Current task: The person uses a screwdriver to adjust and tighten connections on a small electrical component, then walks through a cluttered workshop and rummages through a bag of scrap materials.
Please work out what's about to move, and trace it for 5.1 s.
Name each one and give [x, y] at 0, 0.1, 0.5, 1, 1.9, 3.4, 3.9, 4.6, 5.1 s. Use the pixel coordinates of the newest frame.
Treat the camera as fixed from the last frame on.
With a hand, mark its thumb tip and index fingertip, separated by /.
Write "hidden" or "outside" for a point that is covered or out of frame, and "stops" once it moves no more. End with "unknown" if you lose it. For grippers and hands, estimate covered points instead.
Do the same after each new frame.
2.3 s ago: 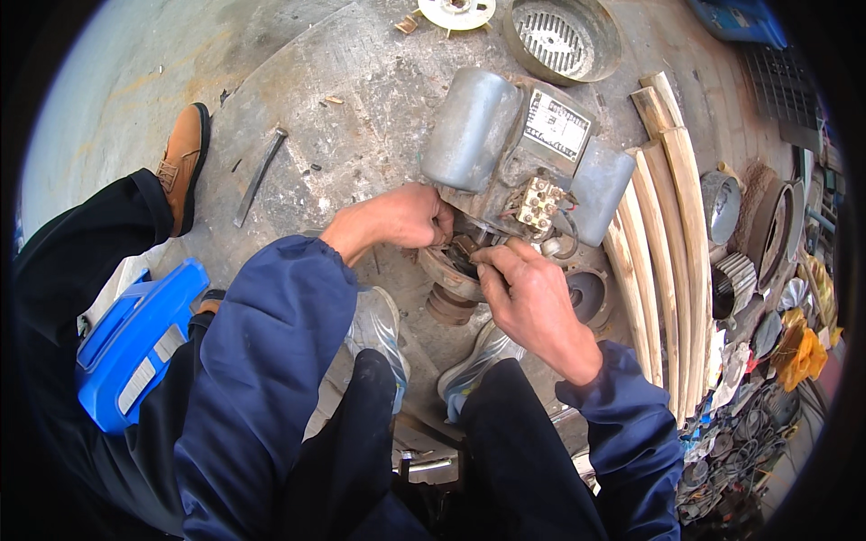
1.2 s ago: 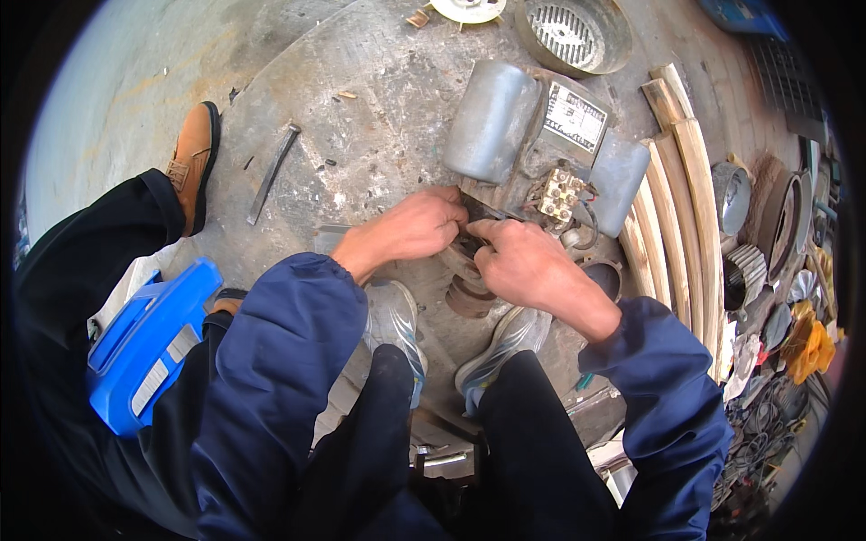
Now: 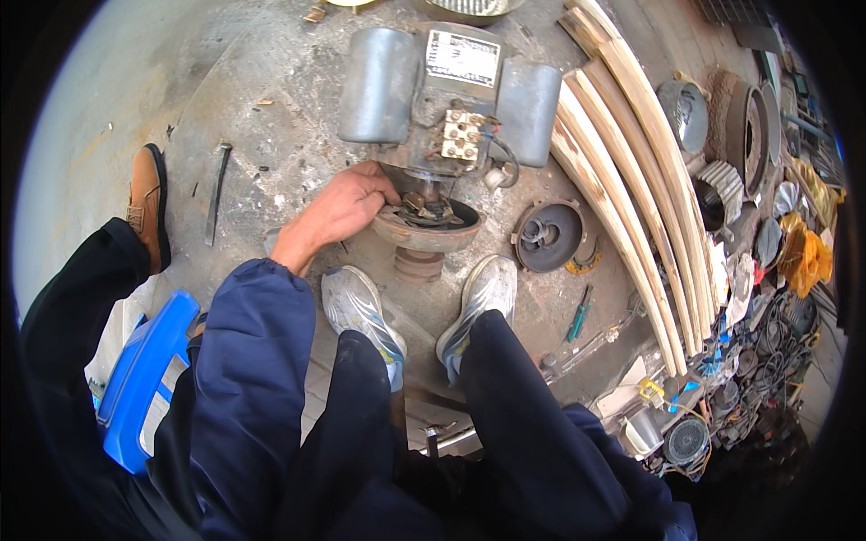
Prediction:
orange and black screwdriver: hidden [543, 354] [630, 322] [434, 179] [433, 149] [453, 168] stops
left hand: [376, 198]/[391, 200] [380, 198]/[397, 199] [384, 196]/[398, 199] [383, 197]/[397, 198] [382, 197]/[395, 200] [385, 197]/[392, 181] [392, 197]/[394, 193] [386, 208]/[387, 205] [396, 211]/[386, 203]
right hand: [513, 369]/[525, 363] [545, 376]/[555, 371] [695, 348]/[703, 320] [455, 175]/[459, 141] [451, 129]/[456, 109] [482, 143]/[496, 129] stops

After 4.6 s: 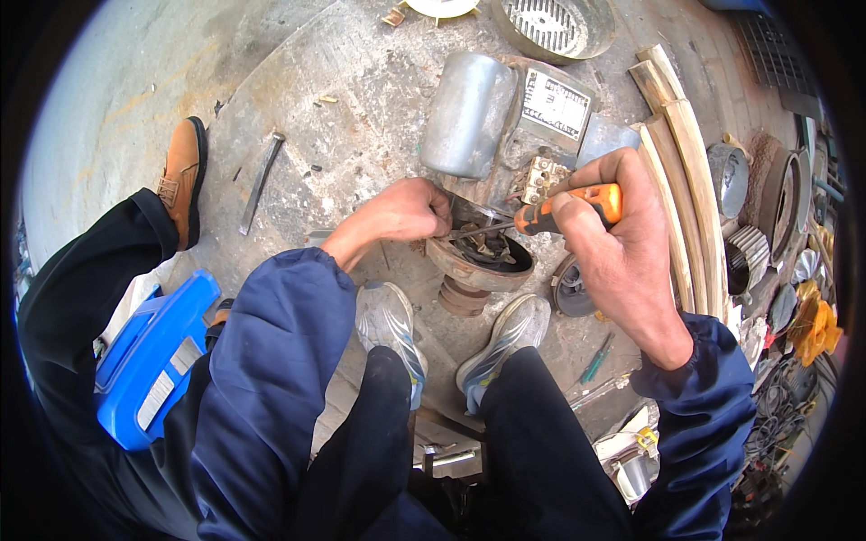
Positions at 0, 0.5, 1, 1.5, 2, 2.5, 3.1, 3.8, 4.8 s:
orange and black screwdriver: [534, 218] [537, 219] [536, 215] [533, 211] [531, 218] [537, 242] [524, 238] [594, 256] [531, 172]
right hand: [567, 200]/[581, 187] [566, 201]/[583, 189] [562, 195]/[583, 182] [547, 191]/[578, 172] [550, 200]/[578, 182] [552, 237]/[585, 229] [548, 251]/[562, 227] [642, 277]/[669, 252] [563, 147]/[568, 118]

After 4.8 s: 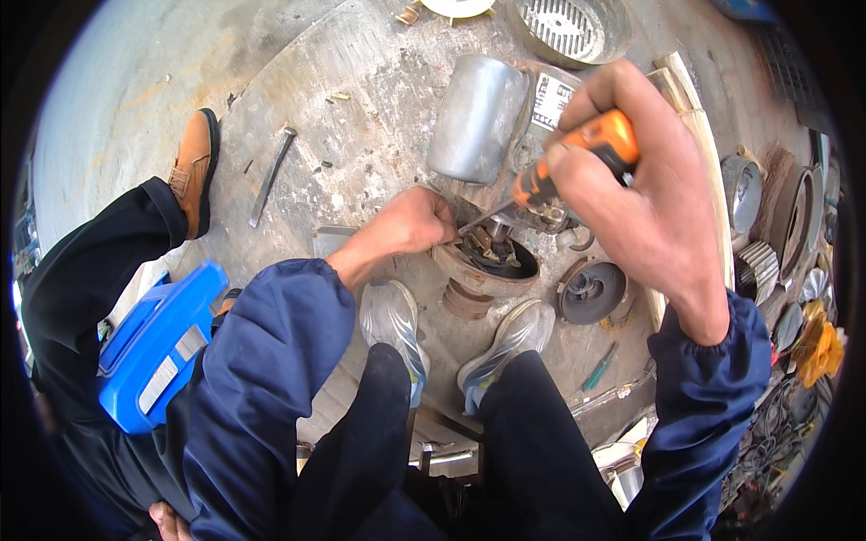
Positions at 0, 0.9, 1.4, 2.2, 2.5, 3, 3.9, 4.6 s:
orange and black screwdriver: [539, 181] [520, 158] [539, 158] [321, 72] [339, 119] [377, 142] [266, 126] [578, 400]
left hand: [449, 236]/[441, 233] [445, 230]/[442, 230] [447, 224]/[446, 228] [322, 92]/[342, 81] [324, 93]/[338, 111] [377, 122]/[378, 127] [261, 128]/[278, 107] outside
right hand: [572, 157]/[579, 127] [529, 155]/[539, 128] [548, 127]/[576, 109] [408, 191]/[388, 179] [530, 323]/[528, 318] [513, 303]/[507, 280] [533, 307]/[530, 292] [600, 420]/[597, 408]

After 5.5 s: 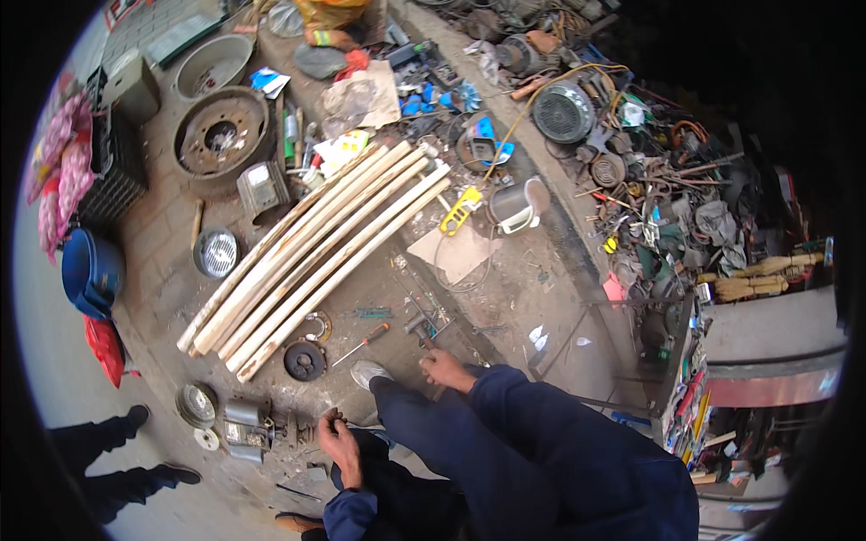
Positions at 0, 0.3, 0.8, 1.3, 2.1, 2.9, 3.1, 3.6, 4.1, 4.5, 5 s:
left hand: [338, 421]/[337, 411] [406, 409]/[434, 409] [598, 313]/[622, 322] [605, 274]/[593, 296] [652, 199]/[647, 208] [667, 82]/[667, 83] [660, 70]/[661, 71] [644, 42]/[645, 40] [629, 22]/[629, 23] [607, 3]/[603, 2] [641, 44]/[638, 45]
right hand: [419, 359]/[422, 364] [418, 390]/[410, 410] [637, 286]/[628, 317] [660, 265]/[654, 274] [666, 280]/[663, 289] [713, 237]/[713, 242] [707, 208]/[708, 214] [684, 139]/[683, 145] [688, 116]/[686, 117] [673, 104]/[673, 104] [664, 93]/[665, 95]

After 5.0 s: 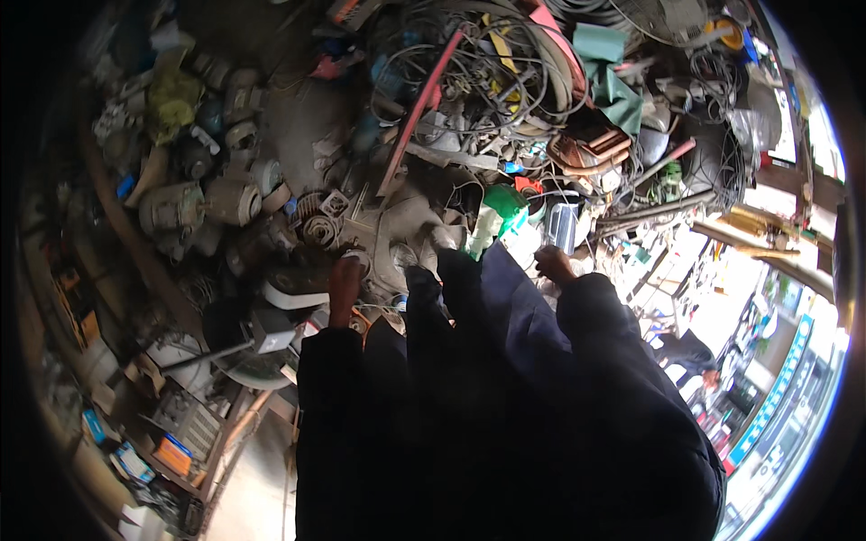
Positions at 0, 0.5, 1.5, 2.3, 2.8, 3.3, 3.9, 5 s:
left hand: [355, 263]/[357, 262] [410, 237]/[397, 237] [448, 192]/[438, 195] [468, 208]/[471, 203] [475, 202]/[469, 202] [457, 204]/[464, 206] [453, 192]/[452, 196] [478, 198]/[474, 196]
right hand: [534, 268]/[538, 266] [475, 252]/[482, 257] [506, 214]/[500, 218] [502, 217]/[495, 222] [498, 224]/[498, 227] [458, 225]/[455, 224] [466, 224]/[466, 227] [476, 224]/[488, 233]

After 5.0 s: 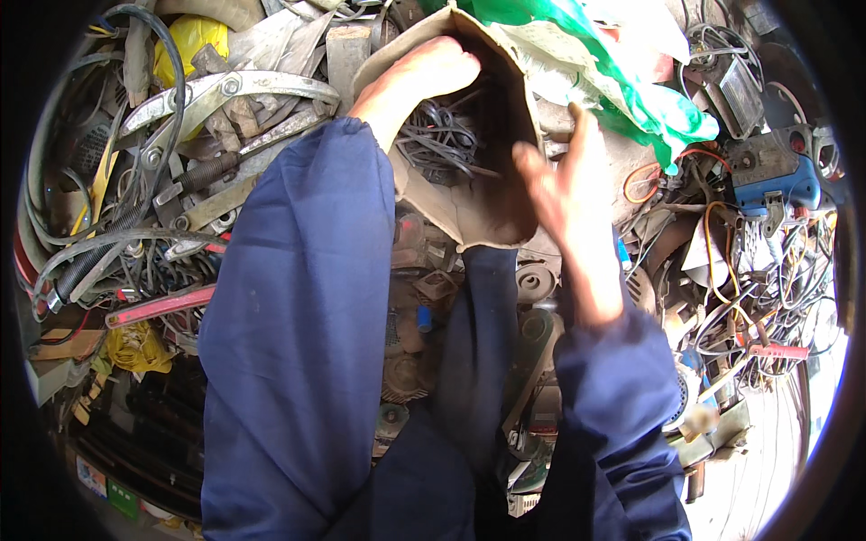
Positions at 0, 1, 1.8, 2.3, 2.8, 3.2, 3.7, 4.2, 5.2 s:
beige canvas tool bag: [457, 142] [489, 132] [475, 155] [473, 146] [477, 143] [466, 152] [463, 157] [469, 165] [482, 130]
left hand: [464, 73]/[461, 74] [452, 154]/[455, 152] [452, 167]/[444, 146] [472, 122]/[449, 102] [470, 155]/[443, 135] [457, 194]/[435, 172] [453, 214]/[430, 183] [457, 223]/[435, 188] [485, 118]/[478, 102]
right hand: [525, 146]/[567, 106] [566, 114]/[566, 109] [560, 125]/[564, 123] [557, 112]/[554, 105] [559, 109]/[554, 102] [546, 103]/[544, 102] [541, 111]/[541, 106] [547, 118]/[550, 115] [562, 64]/[565, 53]

